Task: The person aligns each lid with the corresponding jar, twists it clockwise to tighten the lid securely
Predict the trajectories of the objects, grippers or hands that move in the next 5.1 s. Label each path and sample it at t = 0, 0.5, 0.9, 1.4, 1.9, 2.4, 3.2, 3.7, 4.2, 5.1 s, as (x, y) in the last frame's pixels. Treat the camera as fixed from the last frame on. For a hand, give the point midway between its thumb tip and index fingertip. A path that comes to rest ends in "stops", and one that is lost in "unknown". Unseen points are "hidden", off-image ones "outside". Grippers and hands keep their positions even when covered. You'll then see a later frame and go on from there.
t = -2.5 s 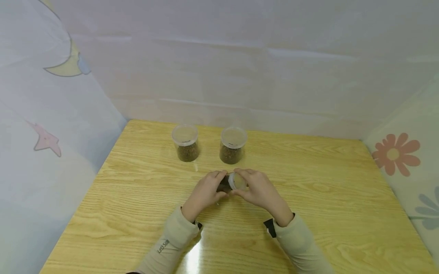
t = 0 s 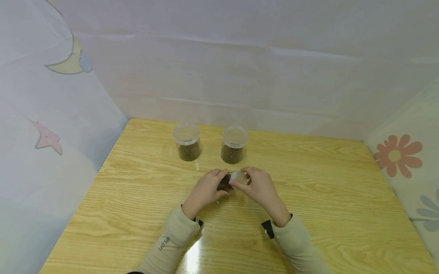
right hand: (239, 178) (238, 178) (238, 183) (239, 182) (241, 182) (240, 181) (238, 188) (238, 185) (239, 186) (249, 185)

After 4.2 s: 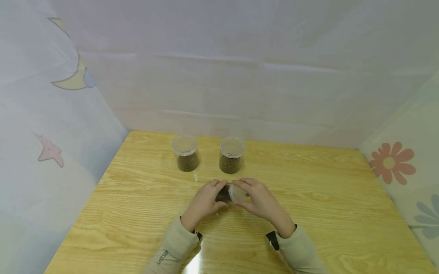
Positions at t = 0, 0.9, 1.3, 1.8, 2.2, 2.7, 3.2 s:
small clear jar with dark contents: (224, 193) (225, 193) (227, 194) (233, 193) (244, 187) (265, 175) (277, 164)
small translucent jar lid: (237, 192) (236, 190) (236, 187) (238, 185) (249, 179) (269, 167) (281, 156)
left hand: (232, 195) (233, 195) (235, 195) (241, 194) (253, 188) (273, 175) (286, 163)
right hand: (237, 195) (246, 193) (260, 198) (274, 208) (279, 210) (287, 213) (293, 218)

